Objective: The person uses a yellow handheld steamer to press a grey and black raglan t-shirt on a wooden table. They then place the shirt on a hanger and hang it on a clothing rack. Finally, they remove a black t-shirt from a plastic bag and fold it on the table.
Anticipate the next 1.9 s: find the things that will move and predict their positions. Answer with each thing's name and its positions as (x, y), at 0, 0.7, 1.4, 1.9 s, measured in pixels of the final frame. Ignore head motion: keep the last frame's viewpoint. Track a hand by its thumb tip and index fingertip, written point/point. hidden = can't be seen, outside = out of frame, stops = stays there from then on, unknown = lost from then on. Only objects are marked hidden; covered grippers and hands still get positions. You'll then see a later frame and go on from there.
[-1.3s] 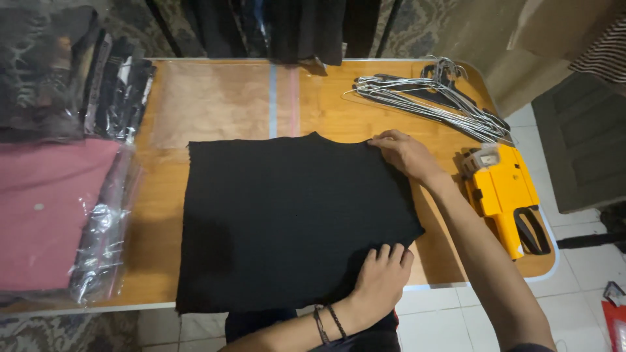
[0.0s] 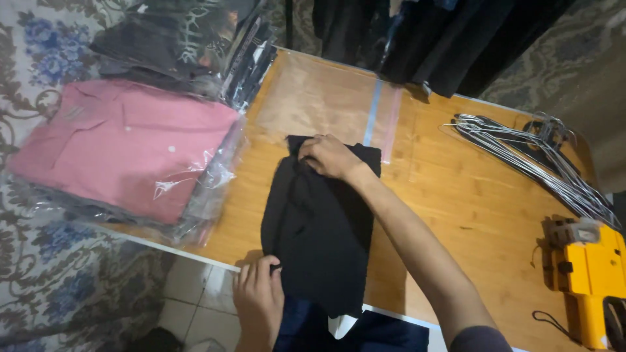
black t-shirt: (321, 233) (377, 249) (377, 258) (400, 300)
left hand: (277, 269)/(274, 260) (276, 268)/(273, 256) (311, 203)/(306, 197) (318, 244)/(315, 241)
right hand: (309, 166)/(301, 161) (467, 194)/(453, 188) (460, 223)/(453, 229) (508, 314)/(522, 327)

